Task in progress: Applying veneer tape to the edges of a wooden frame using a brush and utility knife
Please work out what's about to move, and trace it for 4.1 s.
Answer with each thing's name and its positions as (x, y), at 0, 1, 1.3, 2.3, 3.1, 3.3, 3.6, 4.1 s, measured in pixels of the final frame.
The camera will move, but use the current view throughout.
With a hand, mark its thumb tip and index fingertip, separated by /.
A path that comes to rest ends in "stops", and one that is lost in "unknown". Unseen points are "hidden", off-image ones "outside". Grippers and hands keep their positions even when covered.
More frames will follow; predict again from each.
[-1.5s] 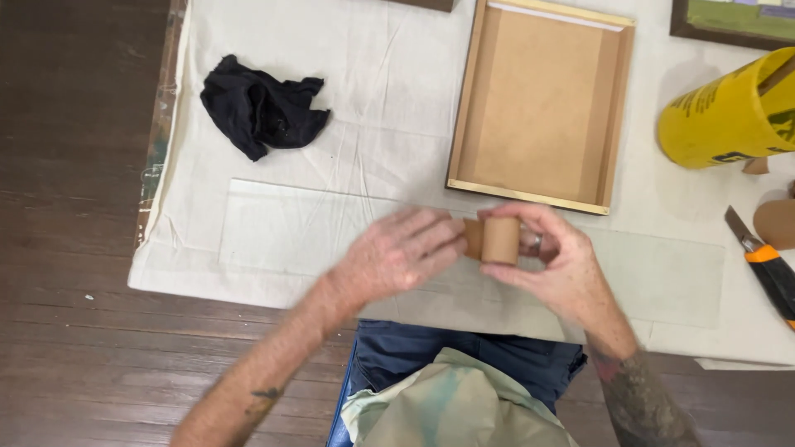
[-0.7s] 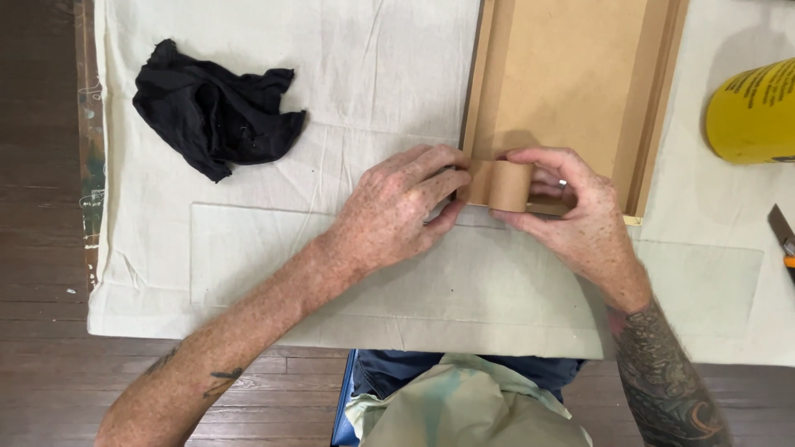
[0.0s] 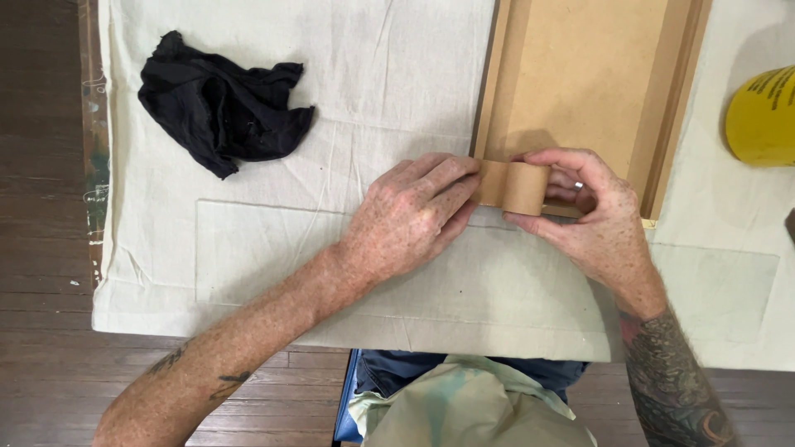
small roll of brown tape: (525, 189) (522, 190) (546, 192) (702, 217) (680, 214) (672, 212) (670, 213) (682, 214)
left hand: (476, 197)/(477, 179) (473, 200)/(477, 182) (474, 195)/(478, 183) (479, 199)/(488, 187) (474, 200)/(483, 187) (473, 199)/(480, 187) (473, 198)/(481, 184) (501, 202)/(477, 197)
right hand: (508, 222)/(529, 162) (508, 224)/(519, 159) (539, 228)/(562, 164) (690, 243)/(716, 186) (674, 240)/(693, 182) (671, 241)/(681, 177) (667, 236)/(679, 176) (666, 239)/(690, 183)

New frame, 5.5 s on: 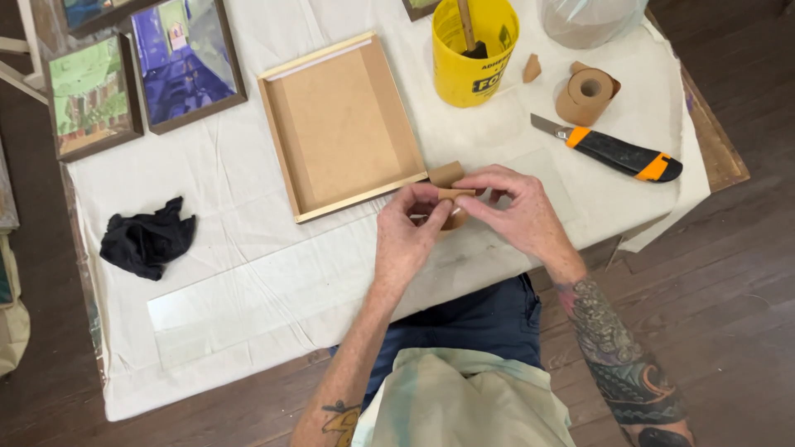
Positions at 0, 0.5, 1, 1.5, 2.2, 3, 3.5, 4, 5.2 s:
black and orange utility knife: (611, 150) (611, 150) (611, 150) (611, 150) (611, 150) (611, 150) (611, 150) (611, 150) (524, 159)
left hand: (451, 204)/(444, 196) (446, 174)/(439, 157) (442, 167)/(441, 159) (450, 172)/(451, 166) (439, 175)/(441, 160) (444, 173)/(447, 167) (426, 177)/(431, 170) (431, 177)/(435, 166) (452, 177)/(457, 167)
right hand: (455, 202)/(453, 183) (455, 168)/(458, 151) (463, 166)/(458, 151) (449, 168)/(452, 162) (451, 177)/(452, 169) (454, 175)/(459, 167) (456, 174)/(460, 170) (564, 157)/(565, 147) (529, 173)/(520, 138)

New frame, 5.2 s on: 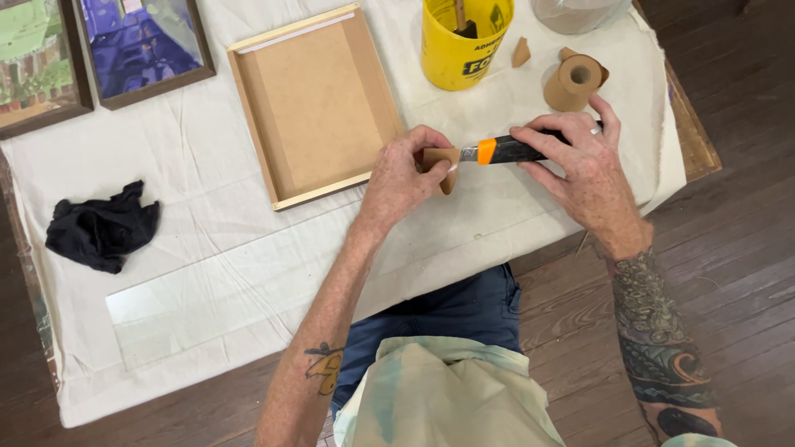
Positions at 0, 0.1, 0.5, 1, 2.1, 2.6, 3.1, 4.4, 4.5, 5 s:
small roll of brown tape: (440, 161) (440, 162) (438, 162) (439, 169) (435, 169) (436, 150) (430, 122) (426, 133) stops
strip of brown tape: hidden hidden hidden hidden hidden (446, 164) (433, 169) (418, 239) (417, 240) (418, 231)
black and orange utility knife: (515, 148) (517, 147) (519, 145) (519, 152) (504, 153) (598, 148) (607, 151) stops
left hand: (442, 165)/(448, 155) (442, 166)/(449, 155) (442, 165)/(444, 147) (449, 173)/(445, 146) (445, 181)/(445, 133) (441, 161)/(452, 137) (431, 135)/(428, 111) (396, 207)/(413, 196) (399, 210)/(414, 196) (340, 214)/(354, 207)
right hand: (520, 162)/(514, 127) (522, 162)/(515, 126) (525, 160)/(521, 124) (524, 172)/(518, 134) (511, 167)/(501, 139) (594, 166)/(613, 129) (548, 169)/(557, 146) (417, 225)/(416, 207) (412, 229)/(412, 208) (446, 266)/(449, 245)

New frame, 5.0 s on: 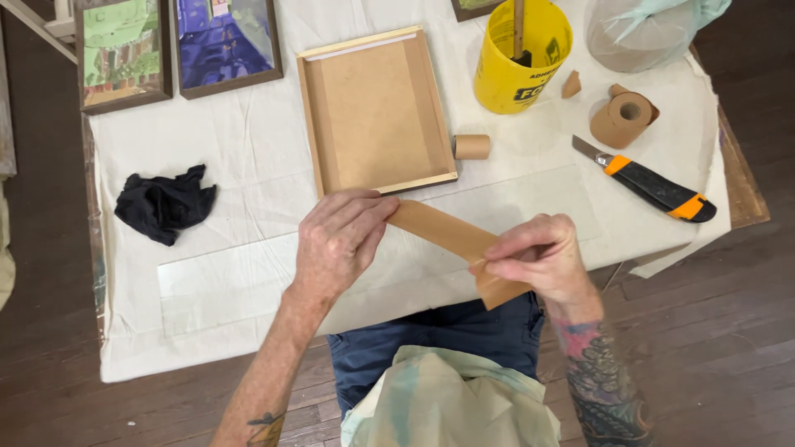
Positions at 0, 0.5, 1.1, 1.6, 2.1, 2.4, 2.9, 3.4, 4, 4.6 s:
strip of brown tape: (455, 237) (456, 243) (456, 295) (453, 280) (466, 249) (442, 225) (462, 297) (486, 292) (425, 234) (405, 228)
left hand: (382, 212)/(397, 207) (413, 315)/(403, 312) (450, 217)/(448, 220) (448, 229)/(458, 227) (393, 218)/(398, 212) (351, 240)/(355, 234) (443, 217)/(460, 205) (452, 243)/(470, 213) (344, 246)/(353, 229) (382, 190)/(363, 137)
right hand: (478, 274)/(484, 254) (494, 188)/(482, 180) (446, 255)/(446, 237) (452, 264)/(457, 245) (500, 301)/(514, 282) (526, 225)/(525, 213) (440, 249)/(446, 238) (455, 262)/(464, 242) (479, 240)/(481, 229) (505, 168)/(506, 152)

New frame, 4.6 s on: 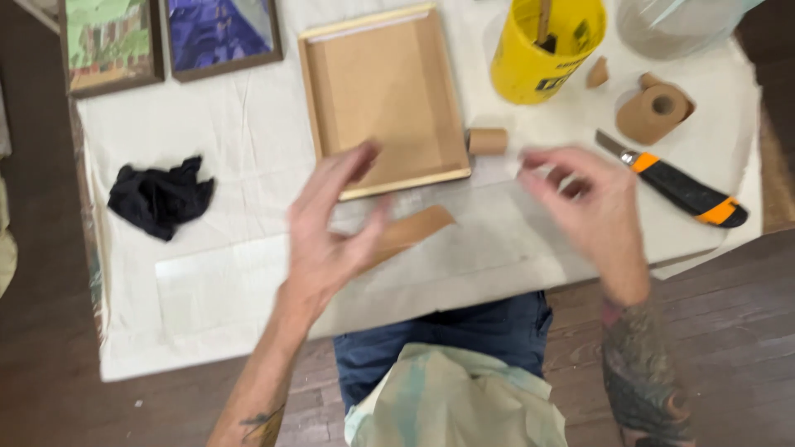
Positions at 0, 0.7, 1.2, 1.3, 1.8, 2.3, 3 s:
strip of brown tape: (400, 235) (400, 235) (400, 235) (400, 235) (400, 235) (355, 259) (353, 256)
foam brush with wooden handle: (545, 25) (605, 4) (590, 28) (594, 28) (652, 135) (400, 250) (396, 241)
left hand: (390, 192)/(370, 134) (559, 107)/outside (560, 110)/(563, 3) (561, 112)/(560, 3) (500, 135)/(484, 66) (344, 270)/(337, 249) (346, 264)/(344, 261)
right hand: (524, 167)/(526, 149) outside/(633, 3) (579, 28)/(608, 26) (584, 27)/(611, 12) (718, 109)/(695, 102) (426, 230)/(427, 219) (420, 231)/(430, 223)

